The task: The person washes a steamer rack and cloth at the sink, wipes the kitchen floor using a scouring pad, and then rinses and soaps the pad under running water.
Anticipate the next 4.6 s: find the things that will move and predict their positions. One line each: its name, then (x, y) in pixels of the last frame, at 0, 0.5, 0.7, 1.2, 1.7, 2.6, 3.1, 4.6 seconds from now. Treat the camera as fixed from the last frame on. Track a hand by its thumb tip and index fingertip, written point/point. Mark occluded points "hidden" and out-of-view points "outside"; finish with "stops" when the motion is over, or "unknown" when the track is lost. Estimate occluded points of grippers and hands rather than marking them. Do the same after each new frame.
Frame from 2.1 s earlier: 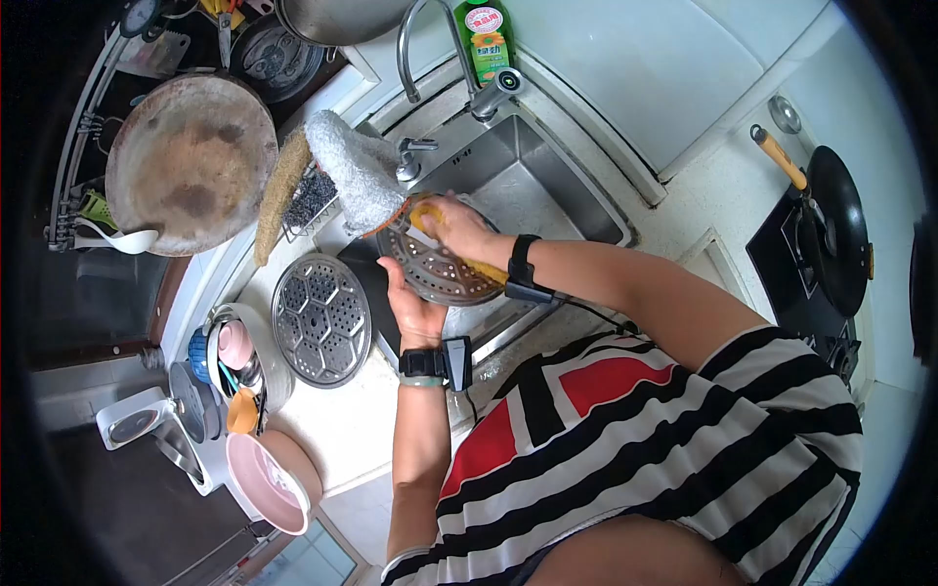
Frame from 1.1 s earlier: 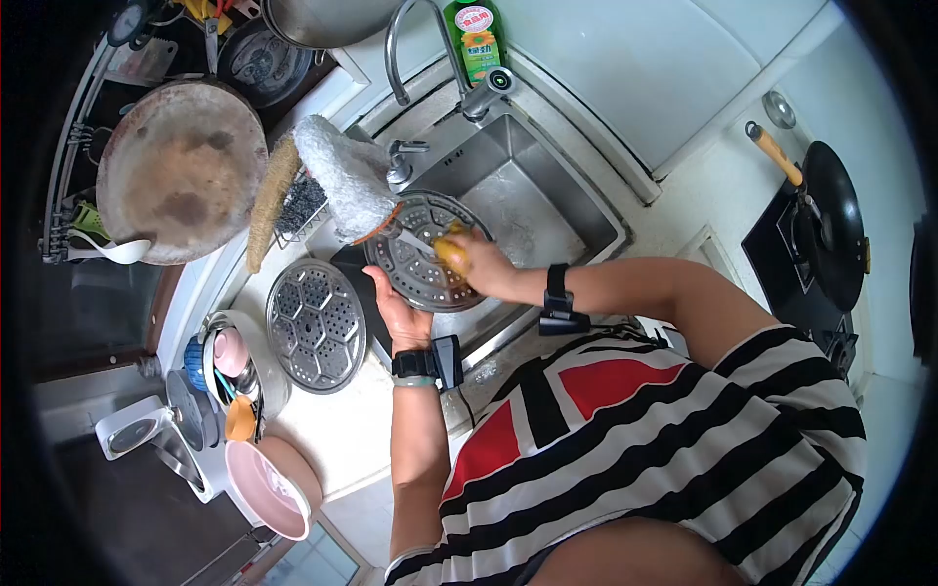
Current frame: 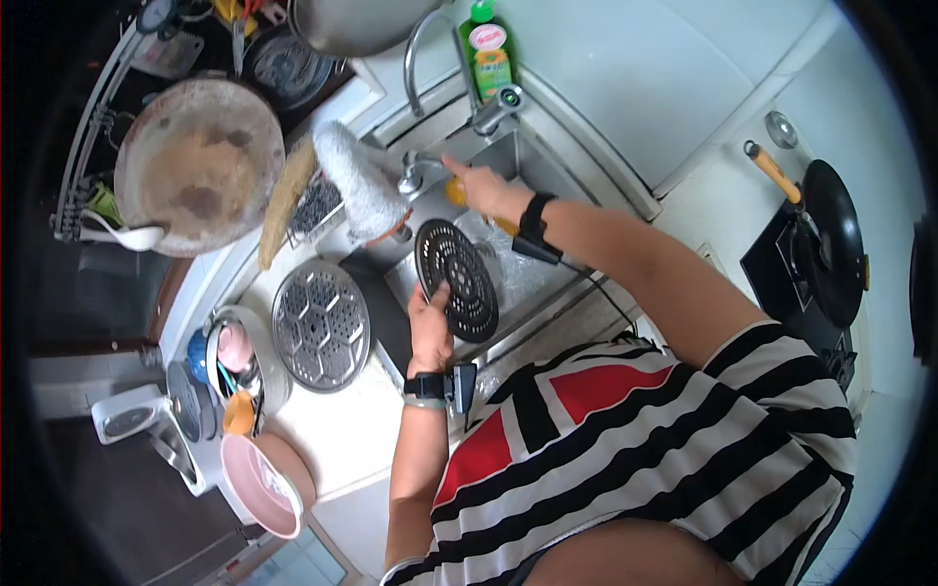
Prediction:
round steel steamer plate with rings of holes: (456, 280) (470, 252) (491, 216) hidden hidden hidden hidden hidden
yellow dishcloth: (460, 192) (542, 215) (546, 214) (541, 209) (552, 201) (542, 219) (523, 236) (554, 219)
left hand: (445, 281)/(448, 271) (482, 288)/(474, 266) (489, 257)/(485, 229) unknown
right hand: (465, 189)/(447, 158) (532, 188)/(536, 161) (538, 192)/(541, 166) (534, 180)/(535, 158) (543, 172)/(540, 154) (531, 190)/(527, 179) (511, 208)/(506, 199) (543, 186)/(540, 180)

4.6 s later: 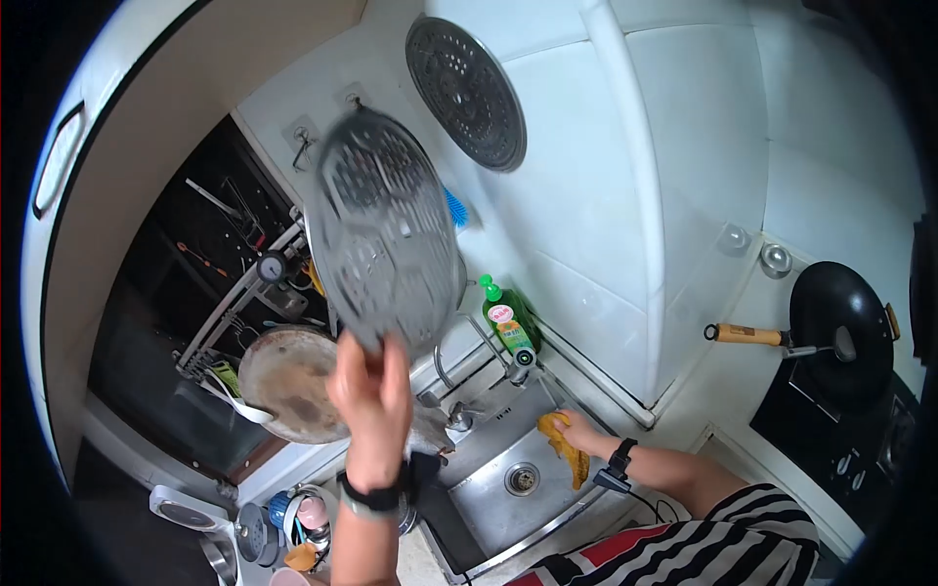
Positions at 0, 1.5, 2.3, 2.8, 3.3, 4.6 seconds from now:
large steel steamer plate with hexagon pattern: (384, 234) (468, 91) stops
small perforated steamer rack with legs: hidden (377, 510) (435, 504) (480, 479) (335, 199) (384, 105)
yellow dishcloth: (564, 444) (563, 451) (546, 463) (574, 475) (557, 445) (587, 425)
left hand: (391, 335)/(383, 334) (410, 527)/(410, 531) (421, 528)/(417, 523) (441, 504)/(437, 500) (379, 229)/(394, 213) (434, 133)/(445, 121)
right hand: (552, 421)/(553, 416) (552, 429)/(551, 430) (533, 443)/(531, 438) (549, 433)/(548, 427) (547, 424)/(547, 417) (581, 404)/(578, 402)

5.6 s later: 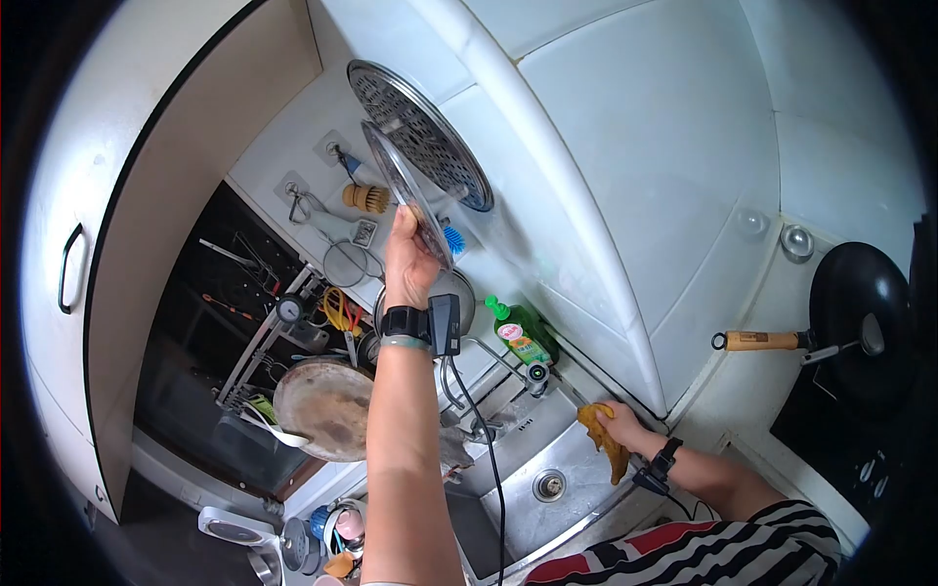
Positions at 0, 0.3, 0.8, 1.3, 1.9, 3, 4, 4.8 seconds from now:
small perforated steamer rack with legs: (406, 195) (369, 189) (372, 163) (380, 163) (390, 170) (396, 174) (387, 167) hidden
yellow dishcloth: (604, 437) (604, 437) (608, 436) (606, 438) (616, 432) (622, 436) (627, 437) (567, 449)
left hand: (406, 207)/(415, 200) (387, 199)/(389, 189) (386, 178)/(387, 169) (397, 178)/(400, 166) (400, 185)/(404, 176) (408, 182)/(408, 172) (402, 178)/(404, 166) (486, 442)/(509, 438)
right hand: (595, 412)/(592, 409) (597, 415)/(596, 411) (603, 414)/(599, 409) (598, 415)/(596, 411) (612, 410)/(608, 403) (618, 413)/(618, 405) (621, 413)/(622, 406) (571, 415)/(559, 422)

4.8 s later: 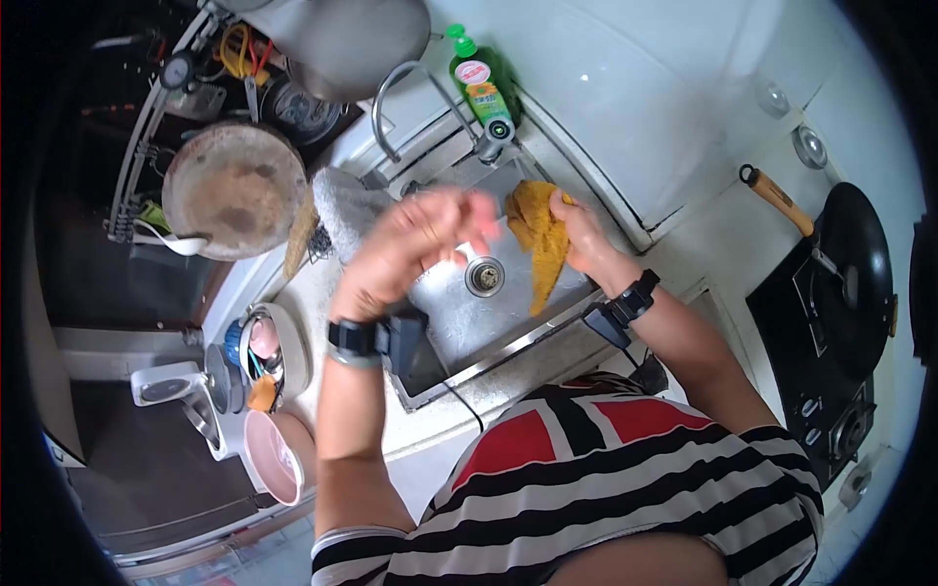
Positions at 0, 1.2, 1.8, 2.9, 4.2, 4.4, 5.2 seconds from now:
yellow dishcloth: (539, 237) (430, 289) (421, 292) (432, 281) (429, 286) (443, 287) (411, 277)
left hand: (452, 205)/(484, 204) (417, 282)/(420, 275) (395, 295)/(396, 296) (391, 280)/(408, 269) (406, 273)/(429, 267) (404, 280)/(423, 275) (432, 291)/(434, 292)
right hand: (551, 191)/(531, 198) (425, 290)/(430, 251) (413, 268)/(433, 255) (442, 250)/(453, 247) (396, 263)/(402, 267) (430, 243)/(433, 239) (399, 281)/(410, 275)

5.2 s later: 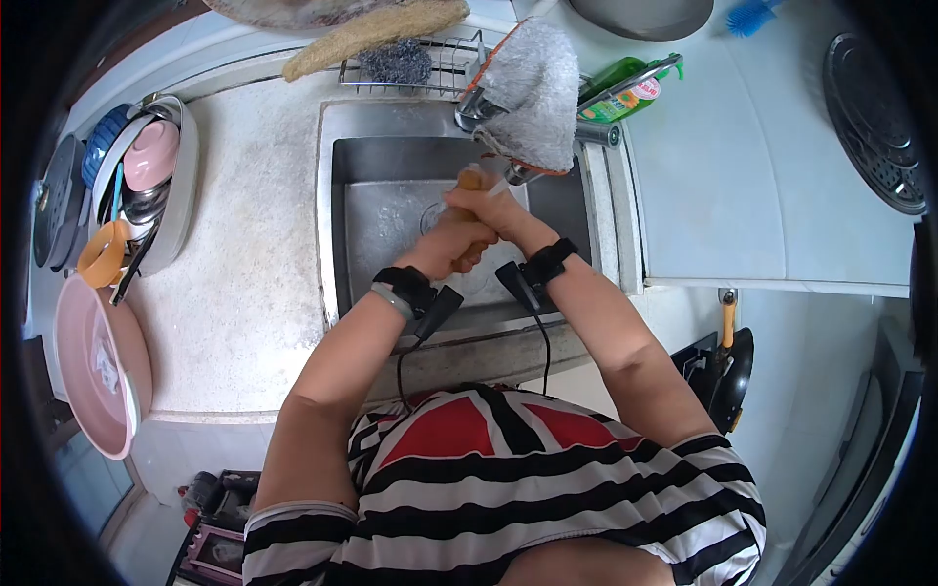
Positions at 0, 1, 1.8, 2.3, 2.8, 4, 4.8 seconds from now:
yellow dishcloth: (467, 198) hidden (470, 206) (526, 261) (529, 247) (626, 401) (548, 433)
left hand: (496, 233)/(489, 233) (513, 247)/(504, 254) (475, 195)/(482, 199) (540, 239)/(558, 252) (548, 280)/(540, 281) (560, 324)/(541, 233) (570, 366)/(587, 322)
right hand: (448, 192)/(455, 192) (448, 195)/(446, 195) (501, 180)/(505, 148) (550, 183)/(513, 178) (507, 210)/(502, 216) (622, 321)/(609, 291) (752, 453)/(659, 485)

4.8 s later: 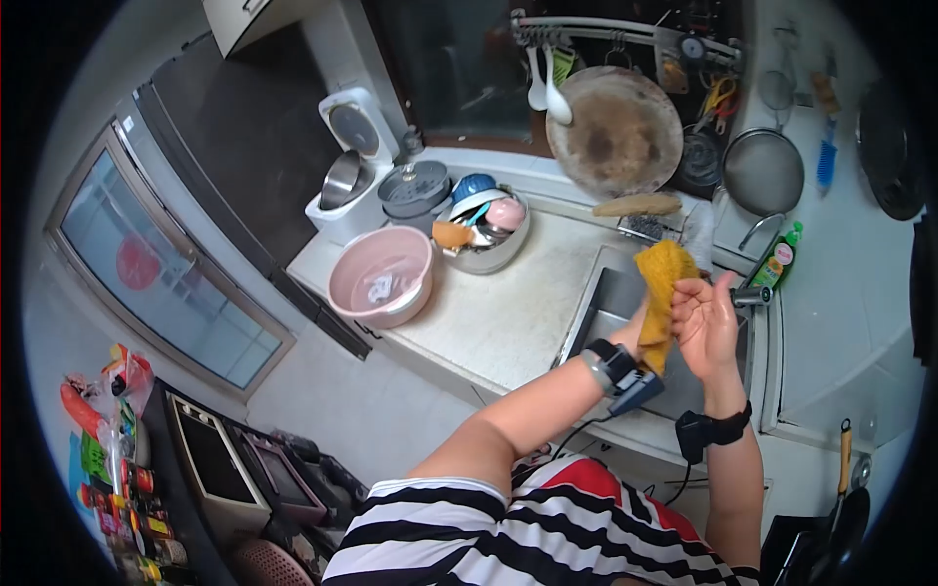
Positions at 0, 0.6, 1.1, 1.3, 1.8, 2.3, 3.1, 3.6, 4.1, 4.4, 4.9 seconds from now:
yellow dishcloth: (661, 297) (596, 274) (523, 54) outside hidden hidden (655, 81) (655, 81) (655, 81) (655, 81) hidden
left hand: (674, 282)/(686, 280) (633, 313)/(643, 293) (572, 87)/(566, 71) (590, 3)/outside (674, 66)/(673, 55) unknown
right hand: (728, 268)/(690, 279) (631, 239)/(613, 234) (649, 291)/(666, 274) (679, 363)/(702, 350) (656, 530)/(668, 536) unknown

